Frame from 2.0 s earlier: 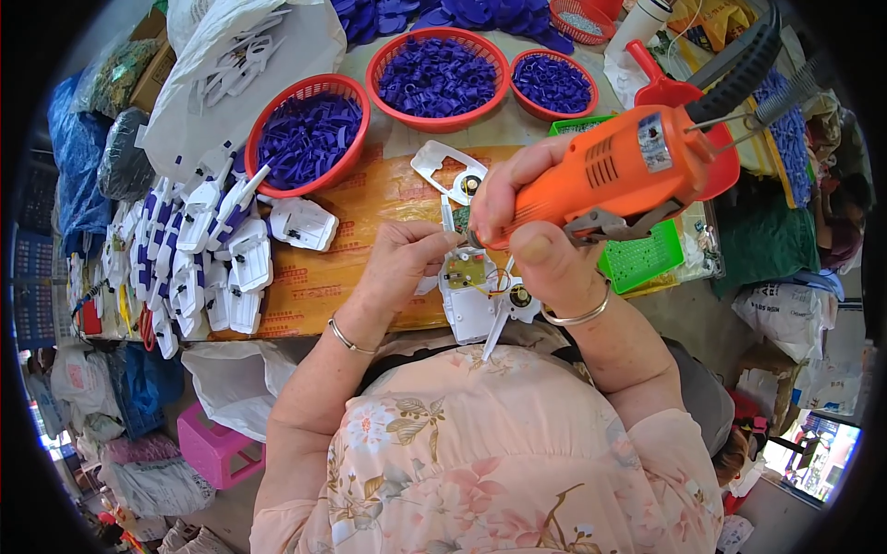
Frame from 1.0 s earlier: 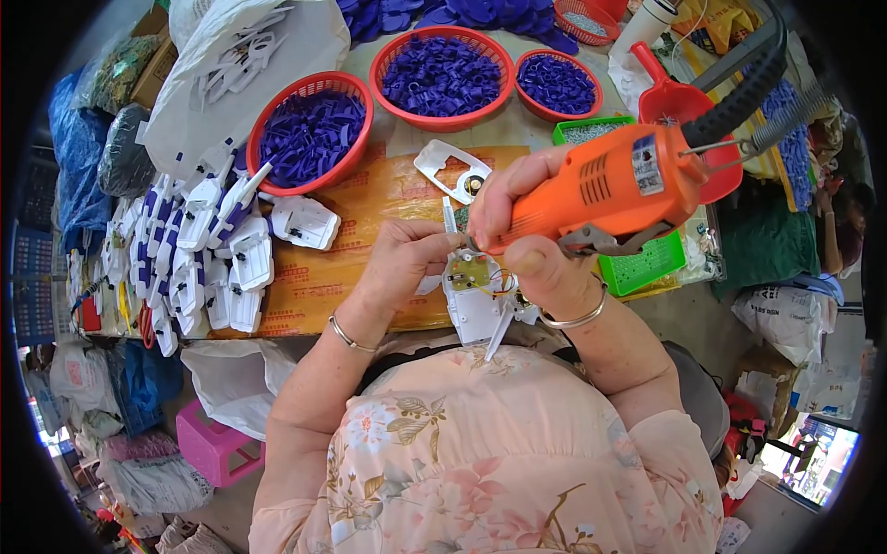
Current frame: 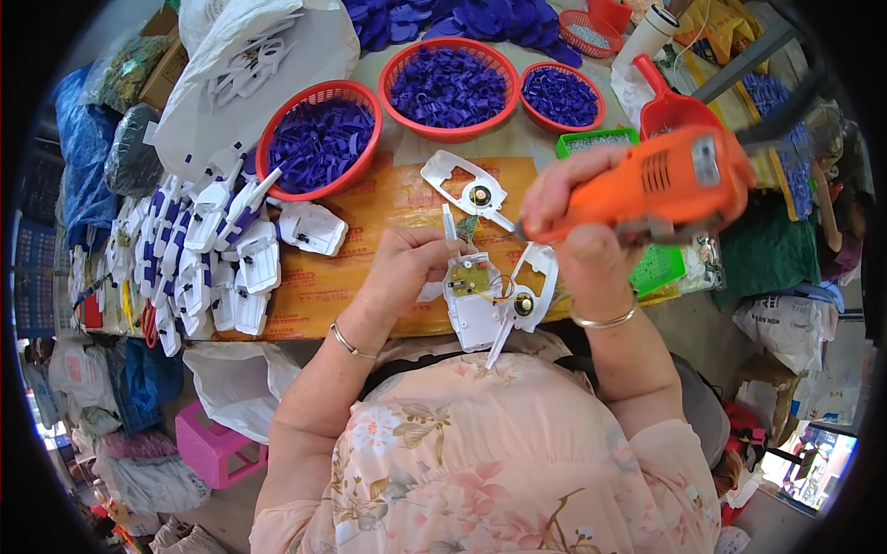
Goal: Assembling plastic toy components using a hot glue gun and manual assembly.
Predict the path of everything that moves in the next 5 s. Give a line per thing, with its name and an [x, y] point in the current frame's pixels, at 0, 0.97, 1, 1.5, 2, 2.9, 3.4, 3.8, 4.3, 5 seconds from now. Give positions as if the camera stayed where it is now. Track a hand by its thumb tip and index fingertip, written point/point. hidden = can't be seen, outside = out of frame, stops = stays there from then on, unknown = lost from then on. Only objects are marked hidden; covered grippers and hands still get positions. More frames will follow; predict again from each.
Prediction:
orange electric screwdriver: [644, 183] [655, 49] stops
white toy walkie-talkie body with yellow circuit board: [474, 296] [464, 318] [464, 319] [467, 321] [465, 321] [464, 321] [464, 318] [464, 319] stops
left hand: [458, 246]/[471, 251] [448, 286]/[470, 275] [451, 289]/[473, 277] [454, 290]/[472, 287] [455, 288]/[468, 282] [446, 286]/[463, 281] [442, 275]/[461, 280] [448, 272]/[459, 285] stops
right hand: [576, 238]/[562, 173] [458, 246]/[454, 237] [458, 246]/[455, 238] [459, 249]/[462, 241] [461, 253]/[462, 244] [459, 248]/[462, 244] stops

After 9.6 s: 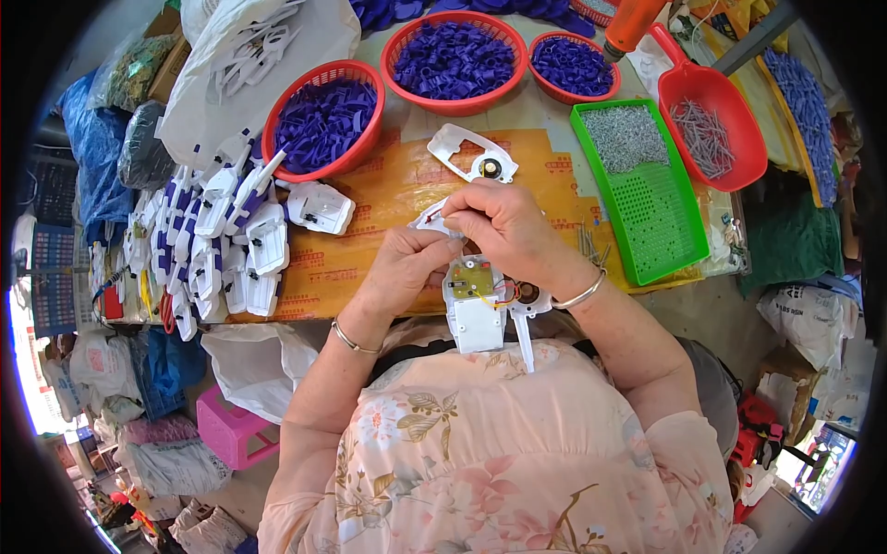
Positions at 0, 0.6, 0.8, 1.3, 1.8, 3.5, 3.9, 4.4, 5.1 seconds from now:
orange electric screwdriver: [633, 18] [633, 18] [633, 18] [647, 51] [677, 109] [638, 15] [612, 10] [716, 172] [707, 143]
left hand: [457, 243]/[468, 256] [455, 244]/[461, 267] [459, 241]/[464, 265] [451, 252]/[452, 273] [448, 242]/[456, 262] [448, 249]/[459, 268] [449, 244]/[457, 263] [442, 244]/[452, 262] [441, 237]/[452, 253]
right hand: [456, 219]/[453, 217] [453, 220]/[450, 221] [459, 216]/[455, 207] [620, 93]/[613, 67] [635, 178]/[630, 121] [676, 90]/[680, 58] [611, 39]/[619, 13] [687, 204]/[693, 175] [661, 166]/[672, 152]

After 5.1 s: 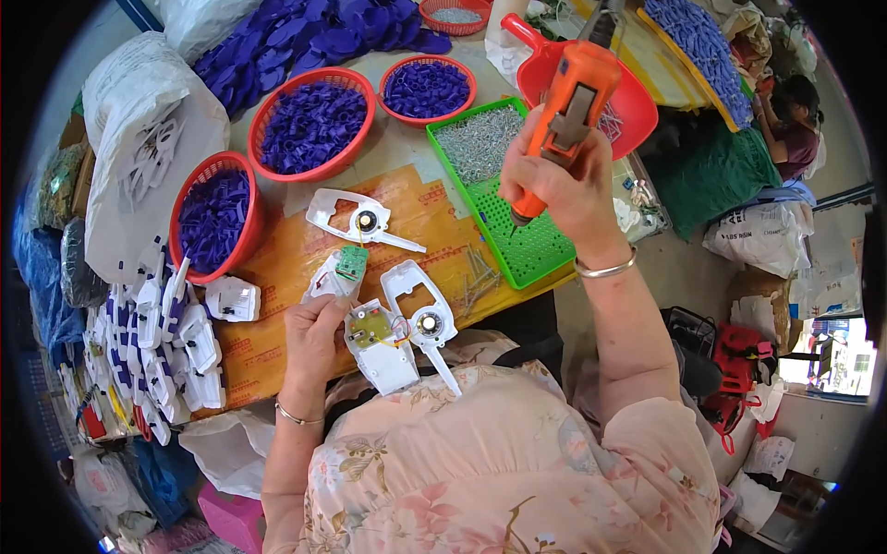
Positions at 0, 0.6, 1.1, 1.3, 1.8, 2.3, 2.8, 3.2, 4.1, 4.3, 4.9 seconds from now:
orange electric screwdriver: [565, 125] [574, 148] [571, 148] [584, 145] [488, 229] [433, 232] [430, 238] [433, 246] [517, 166] [519, 170] [499, 88]
white toy walkie-talkie body with yellow circuit board: [378, 345] [390, 339] [391, 340] [391, 338] [396, 339] [397, 338] [397, 337] [400, 339] [397, 336] [396, 338] [357, 333]
white toy walkie-talkie cover with speaker: [420, 307] [420, 307] [420, 307] [420, 307] [420, 307] [420, 307] [420, 307] [420, 307] [420, 307] [420, 307] [386, 327]
left hand: [342, 298]/[357, 309] [354, 291]/[367, 304] [354, 291]/[368, 304] [355, 290]/[372, 303] [363, 290]/[375, 310] [368, 288]/[378, 311] [367, 289]/[378, 311] [370, 291]/[379, 311] [390, 337]/[392, 301] [389, 343]/[389, 304] [349, 338]/[345, 294]
right hand: [508, 172]/[522, 150] [508, 164]/[530, 160] [504, 166]/[529, 160] [516, 164]/[535, 153] [386, 342]/[409, 237] [344, 340]/[371, 235] [338, 329]/[358, 250] [347, 334]/[362, 267] [495, 243]/[464, 161] [497, 250]/[465, 161] [507, 241]/[572, 154]

